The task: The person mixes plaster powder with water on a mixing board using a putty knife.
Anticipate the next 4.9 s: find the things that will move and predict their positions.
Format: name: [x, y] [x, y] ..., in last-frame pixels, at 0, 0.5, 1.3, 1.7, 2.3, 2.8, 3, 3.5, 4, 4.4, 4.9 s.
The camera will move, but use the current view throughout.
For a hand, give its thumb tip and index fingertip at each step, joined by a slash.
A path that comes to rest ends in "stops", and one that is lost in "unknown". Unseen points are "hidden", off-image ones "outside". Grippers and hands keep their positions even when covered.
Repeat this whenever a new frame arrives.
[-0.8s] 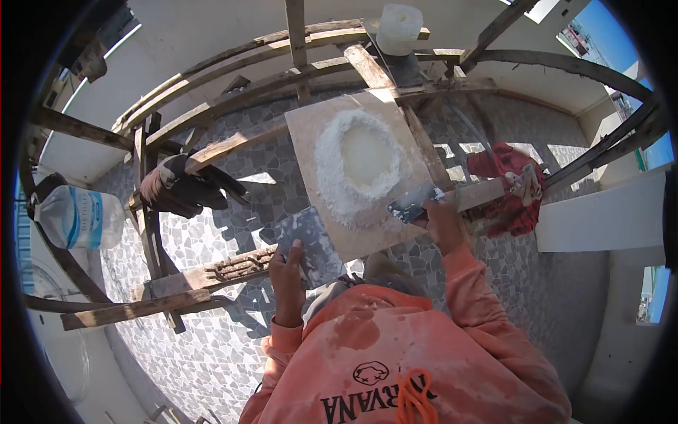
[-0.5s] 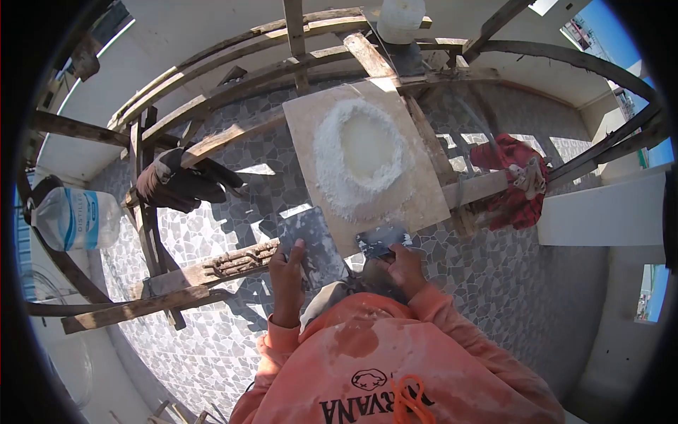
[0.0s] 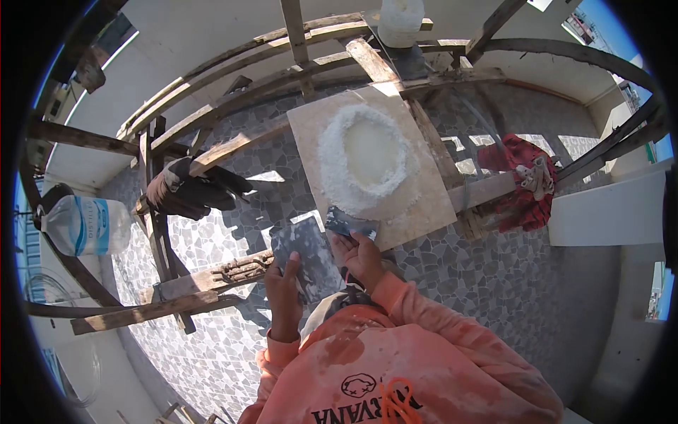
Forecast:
wide plaster-stained metal scraper: [306, 259] [306, 256] [317, 243] [318, 244] [317, 258] [327, 256] [327, 252] [327, 253] [325, 260] [325, 266] [327, 267]
small dark putty knife: [351, 225] [369, 215] [415, 170] [389, 98] [341, 109] [338, 107] [339, 108] [323, 116] [319, 104] [323, 108] [293, 136]
left hand: [294, 254]/[297, 253] [296, 251]/[299, 252] [304, 238]/[309, 239] [303, 246]/[304, 245] [302, 261]/[310, 266] [311, 257]/[320, 261] [311, 255]/[319, 259] [312, 254]/[320, 258] [310, 262]/[312, 263] [310, 271]/[318, 276] [310, 272]/[322, 277]
right hand: [352, 232]/[347, 226] [376, 218]/[370, 213] [426, 165]/[418, 163] [396, 88]/[393, 90] [338, 95]/[330, 100] [334, 97]/[325, 100] [337, 98]/[326, 99] [334, 109]/[324, 108] [320, 94]/[308, 93] [320, 100]/[311, 102] [295, 126]/[285, 132]

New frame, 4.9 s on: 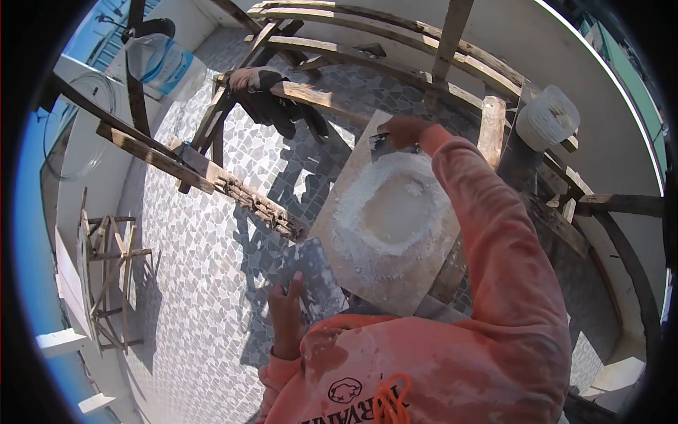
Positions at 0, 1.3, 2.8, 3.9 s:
wide plaster-stained metal scraper: [311, 281] [317, 277] [314, 272] [385, 262]
small dark putty knife: [385, 145] [447, 162] [448, 217] [421, 260]
left hand: [296, 274]/[302, 283] [305, 269]/[308, 271] [304, 262]/[309, 258] [380, 278]/[381, 267]
right hand: [392, 140]/[381, 136] [452, 152]/[453, 150] [455, 210]/[463, 205] [414, 270]/[421, 273]

